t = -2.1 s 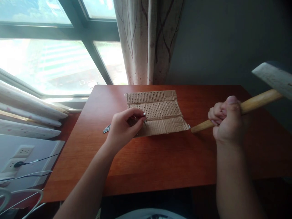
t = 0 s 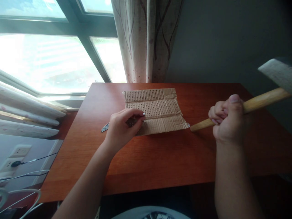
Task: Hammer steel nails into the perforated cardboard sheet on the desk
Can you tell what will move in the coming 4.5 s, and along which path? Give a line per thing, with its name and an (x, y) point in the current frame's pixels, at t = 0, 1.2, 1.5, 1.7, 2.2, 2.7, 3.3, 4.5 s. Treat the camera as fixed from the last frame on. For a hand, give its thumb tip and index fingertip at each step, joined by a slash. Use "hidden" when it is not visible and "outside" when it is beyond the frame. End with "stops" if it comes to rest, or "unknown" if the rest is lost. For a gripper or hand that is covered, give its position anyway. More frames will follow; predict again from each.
wooden-handled hammer: (258, 102) (258, 102) (259, 102) (259, 102) (259, 101) (259, 102) (204, 103) (162, 114)
right hand: (232, 95)/(232, 117) (232, 96)/(233, 117) (230, 96)/(233, 116) (231, 96)/(232, 117) (232, 96)/(233, 117) (231, 96)/(232, 117) (195, 108)/(200, 117) (164, 119)/(179, 130)

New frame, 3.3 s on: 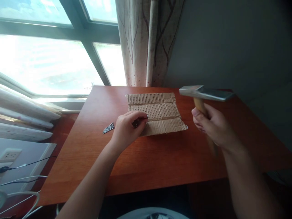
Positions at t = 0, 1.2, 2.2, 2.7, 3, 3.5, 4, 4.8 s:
wooden-handled hammer: (200, 106) (164, 115) (166, 114) (163, 117) (162, 118) (173, 113) (243, 96) (235, 104)
left hand: (143, 121)/(146, 120) (144, 121)/(147, 121) (147, 126)/(146, 115) (148, 127)/(145, 118) (148, 127)/(145, 119) (148, 127)/(146, 119) (147, 126)/(145, 119) (146, 124)/(146, 117)
right hand: (192, 111)/(197, 119) (166, 120)/(179, 130) (168, 121)/(178, 131) (165, 123)/(177, 132) (164, 124)/(176, 132) (171, 120)/(183, 130) (224, 90)/(220, 108) (218, 98)/(215, 116)

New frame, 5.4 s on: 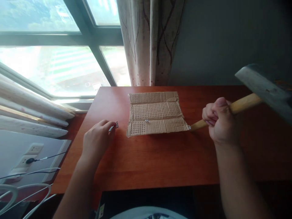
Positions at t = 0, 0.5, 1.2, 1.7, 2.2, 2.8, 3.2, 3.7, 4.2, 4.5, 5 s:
wooden-handled hammer: (240, 105) (241, 106) (242, 106) (244, 106) (247, 106) (248, 106) (247, 106) (247, 106) (245, 107) (218, 105) (170, 110)
steel nail: hidden hidden (116, 125) (141, 118) (148, 118) stops
left hand: (115, 127)/(115, 127) (114, 129)/(115, 129) (114, 130)/(115, 130) (142, 121)/(140, 118) (147, 120)/(147, 118) (147, 120)/(147, 118) (147, 119)/(147, 118) (147, 119)/(147, 118) (147, 120)/(148, 118) (148, 119)/(148, 119) (148, 119)/(151, 119)
right hand: (220, 99)/(219, 119) (221, 98)/(220, 119) (219, 99)/(219, 120) (220, 100)/(221, 120) (222, 99)/(223, 120) (223, 99)/(223, 120) (222, 99)/(223, 120) (220, 100)/(223, 120) (220, 99)/(221, 120) (199, 104)/(205, 120) (168, 118)/(182, 127)

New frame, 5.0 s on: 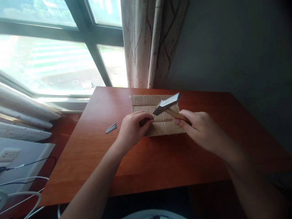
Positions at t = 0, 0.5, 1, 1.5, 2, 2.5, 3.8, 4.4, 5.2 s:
wooden-handled hammer: (174, 113) (173, 110) (171, 116) (174, 115) (170, 114) (167, 118) (219, 103) (240, 109) (234, 106)
left hand: (150, 121)/(153, 121) (150, 121)/(152, 121) (150, 121)/(153, 121) (149, 127)/(150, 117) (150, 128)/(150, 119) (150, 128)/(149, 119) (149, 127)/(150, 119) (120, 113)/(119, 108) (112, 130)/(111, 131)
right hand: (173, 121)/(185, 129) (171, 119)/(186, 128) (172, 121)/(186, 130) (174, 122)/(186, 130) (170, 120)/(183, 129) (171, 123)/(182, 131) (200, 102)/(204, 113) (222, 101)/(218, 118) (214, 100)/(216, 118)

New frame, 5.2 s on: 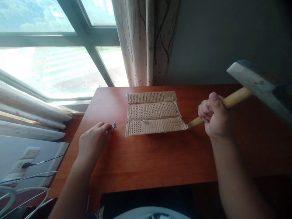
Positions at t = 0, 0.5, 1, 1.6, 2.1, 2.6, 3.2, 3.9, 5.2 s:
wooden-handled hammer: (235, 99) (237, 98) (236, 99) (237, 98) (236, 99) (236, 99) (236, 99) (233, 101) (166, 108)
steel nail: hidden (114, 129) (124, 118) (148, 116) stops
left hand: (112, 129)/(111, 130) (113, 130)/(111, 133) (127, 122)/(123, 119) (147, 118)/(146, 118) (147, 118)/(147, 118) (146, 119)/(147, 117) (146, 119)/(147, 118) stops
right hand: (210, 93)/(215, 113) (213, 93)/(217, 114) (210, 94)/(215, 114) (211, 94)/(215, 113) (211, 94)/(215, 114) (212, 94)/(216, 114) (211, 94)/(215, 113) (208, 95)/(212, 115) (166, 114)/(181, 123)

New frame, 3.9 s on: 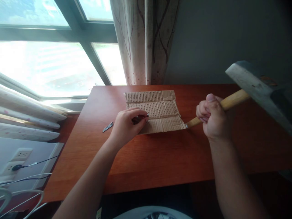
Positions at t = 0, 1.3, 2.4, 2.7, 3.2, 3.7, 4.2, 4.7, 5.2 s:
wooden-handled hammer: (233, 100) (166, 108) (164, 111) (163, 113) (167, 111) (163, 114) stops
left hand: (146, 119)/(147, 118) (145, 119)/(148, 118) (146, 119)/(148, 119) (145, 120)/(149, 119) (145, 123)/(147, 118) (143, 122)/(145, 117) (144, 121)/(147, 112) (144, 120)/(147, 115) (143, 122)/(147, 116)
right hand: (208, 95)/(211, 115) (165, 113)/(181, 123) (165, 117)/(178, 125) (165, 119)/(177, 127) (167, 117)/(177, 126) (165, 120)/(177, 128) stops

